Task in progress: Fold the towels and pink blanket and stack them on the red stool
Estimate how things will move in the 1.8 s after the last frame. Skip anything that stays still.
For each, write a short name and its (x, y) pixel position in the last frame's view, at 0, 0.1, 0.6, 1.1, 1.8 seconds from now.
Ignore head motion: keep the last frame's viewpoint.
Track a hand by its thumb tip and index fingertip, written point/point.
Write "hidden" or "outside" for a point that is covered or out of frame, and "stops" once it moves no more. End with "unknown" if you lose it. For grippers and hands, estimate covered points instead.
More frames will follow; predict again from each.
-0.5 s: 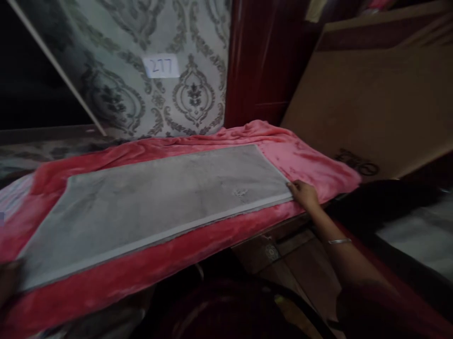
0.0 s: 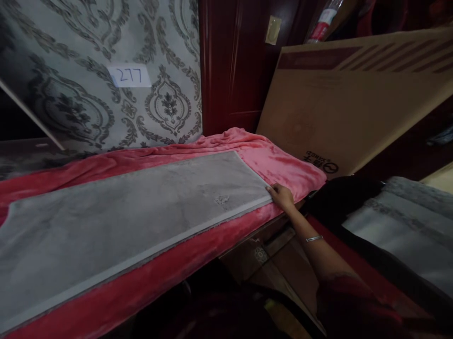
gray towel: (134, 217) (133, 218) (157, 198) stops
right hand: (268, 187)/(267, 191) (268, 187)/(268, 190) (222, 197)/(218, 185) (208, 179)/(205, 169) (215, 169)/(213, 163)

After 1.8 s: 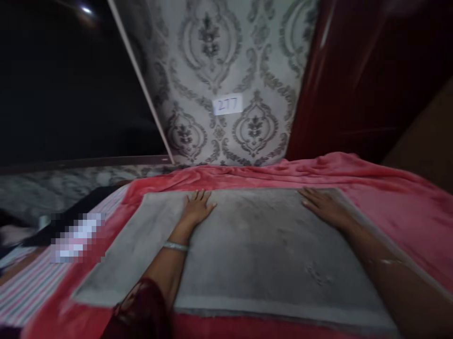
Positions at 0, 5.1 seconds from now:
gray towel: (244, 243) (236, 236)
left hand: (215, 203)/(210, 193) (145, 194)/(142, 198)
right hand: (300, 202)/(296, 192) (334, 185)/(342, 191)

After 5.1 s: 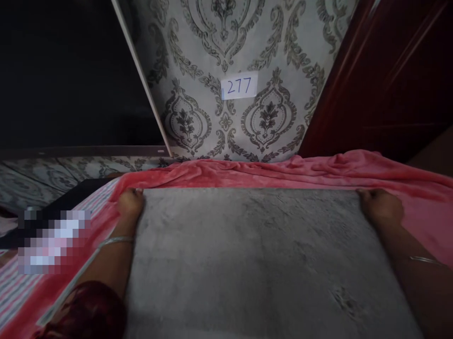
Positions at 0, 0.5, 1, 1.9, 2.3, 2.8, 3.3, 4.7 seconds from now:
gray towel: (251, 254) (247, 249) (237, 248) stops
left hand: (139, 190)/(136, 194) (155, 181)/(150, 177) (224, 221)/(230, 202) (260, 204)/(264, 196) (270, 204)/(272, 195) (301, 197)/(305, 196) unknown
right hand: (360, 189)/(366, 195) (348, 183)/(352, 179) (273, 215)/(265, 196) (261, 250)/(247, 222) (309, 315)/(275, 276) (301, 246)/(284, 221) (348, 242)/(327, 218) (338, 212)/(333, 199)

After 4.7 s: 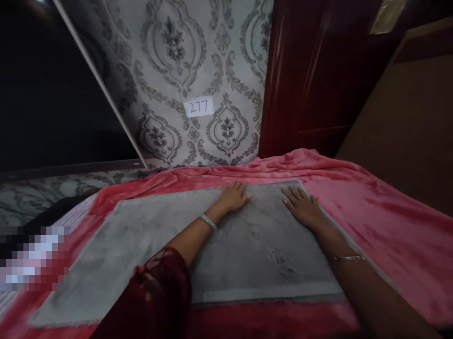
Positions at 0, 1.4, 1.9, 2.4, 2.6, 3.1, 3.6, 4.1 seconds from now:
left hand: (250, 198)/(246, 188) (126, 265)/(119, 247) (112, 281)/(102, 263) (115, 282)/(106, 263) (113, 283)/(104, 263) (112, 276)/(103, 259) (111, 287)/(114, 262) (196, 301)/(203, 283)
right hand: (283, 200)/(282, 190) (189, 217)/(189, 206) (117, 237)/(118, 223) (124, 225)/(128, 214) (121, 228)/(127, 217) (179, 292)/(172, 268) (275, 310)/(263, 275) (265, 302)/(256, 282)

